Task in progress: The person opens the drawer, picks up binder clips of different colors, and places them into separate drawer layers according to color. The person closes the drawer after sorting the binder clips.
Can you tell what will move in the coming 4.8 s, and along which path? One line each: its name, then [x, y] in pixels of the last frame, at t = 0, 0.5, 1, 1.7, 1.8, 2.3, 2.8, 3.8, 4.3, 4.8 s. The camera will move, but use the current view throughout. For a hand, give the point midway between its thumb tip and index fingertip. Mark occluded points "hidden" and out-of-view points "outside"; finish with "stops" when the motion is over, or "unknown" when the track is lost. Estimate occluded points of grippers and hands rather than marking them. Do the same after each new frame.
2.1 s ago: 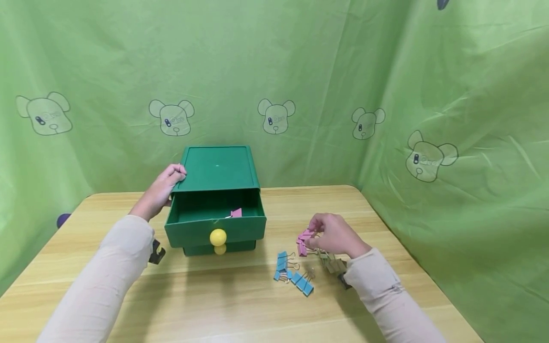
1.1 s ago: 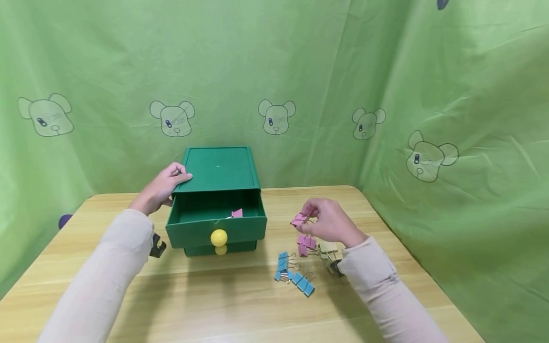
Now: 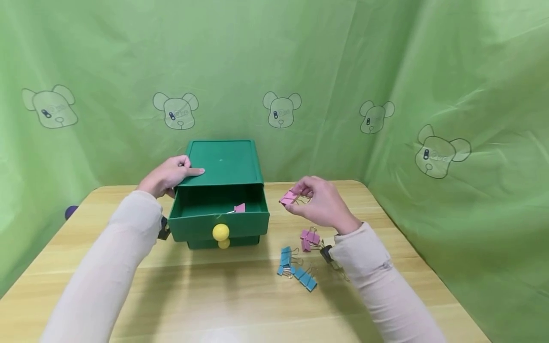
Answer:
pink binder clip: [288, 198] [278, 191] [270, 189] [255, 188] [253, 188] [243, 189] [240, 190] [243, 201] stops
right hand: [303, 201] [293, 193] [286, 191] [271, 189] [269, 190] [260, 191] [258, 192] [276, 189] [293, 194] [303, 204]

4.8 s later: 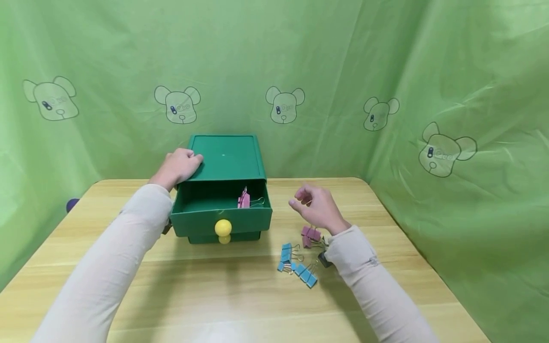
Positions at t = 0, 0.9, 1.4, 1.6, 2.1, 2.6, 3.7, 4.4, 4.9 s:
pink binder clip: [311, 233] [311, 233] [309, 234] [309, 233] [308, 234] [309, 239] [306, 228] [305, 221] [302, 214]
right hand: [306, 201] [318, 217] [320, 223] [321, 224] [324, 220] [327, 226] [322, 222] [318, 214] [314, 206]

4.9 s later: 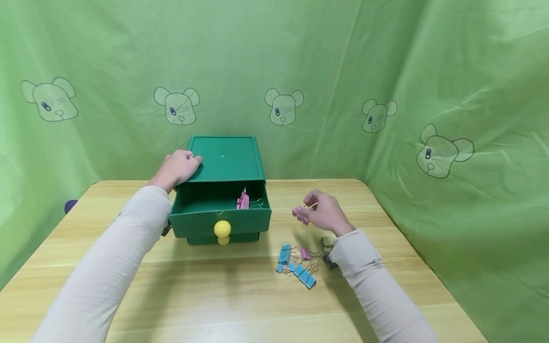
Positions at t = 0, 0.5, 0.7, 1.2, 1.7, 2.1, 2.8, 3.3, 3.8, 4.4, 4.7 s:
pink binder clip: [301, 214] [299, 209] [299, 207] [297, 203] [296, 201] [294, 199] [290, 195] [287, 191] [281, 187] [272, 187] [267, 187]
right hand: [313, 207] [312, 201] [312, 198] [311, 194] [310, 191] [308, 189] [303, 186] [300, 182] [296, 179] [287, 177] [282, 176]

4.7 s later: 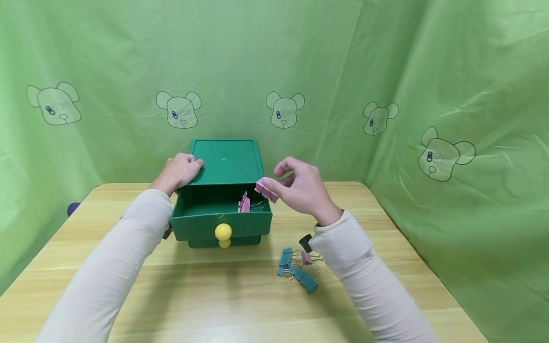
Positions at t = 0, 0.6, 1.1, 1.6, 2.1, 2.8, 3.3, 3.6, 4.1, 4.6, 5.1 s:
pink binder clip: [267, 191] [259, 191] [257, 192] [234, 208] stops
right hand: [283, 179] [278, 181] [276, 182] [279, 182] [287, 186] [296, 197] [304, 205] [309, 210] [317, 224] [320, 231] [321, 245]

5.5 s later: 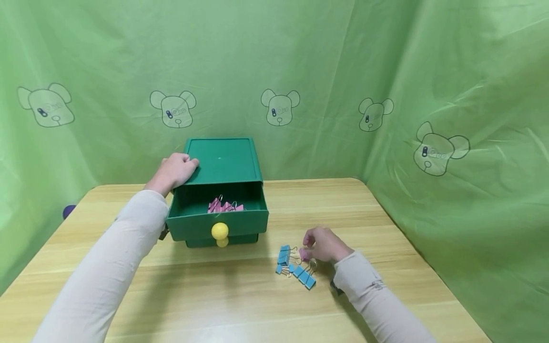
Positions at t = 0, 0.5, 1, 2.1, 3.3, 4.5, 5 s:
pink binder clip: [305, 253] [305, 255] [306, 248] [306, 238] [303, 229] [297, 211] [293, 203]
right hand: [317, 251] [317, 255] [317, 249] [316, 239] [314, 226] [308, 209] [304, 201]

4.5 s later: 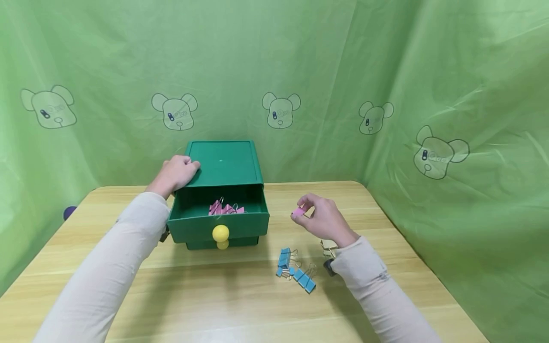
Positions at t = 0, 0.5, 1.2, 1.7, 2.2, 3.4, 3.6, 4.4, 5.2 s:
pink binder clip: [298, 213] [294, 205] [285, 195] [277, 192] [267, 191] [249, 192] [252, 206] stops
left hand: [209, 169] [209, 168] [209, 169] [209, 169] [208, 170] [208, 169] [208, 169] [210, 164] [180, 186]
right hand: [308, 212] [304, 203] [297, 194] [290, 192] [280, 190] [263, 189] [266, 187] [314, 164] [345, 180]

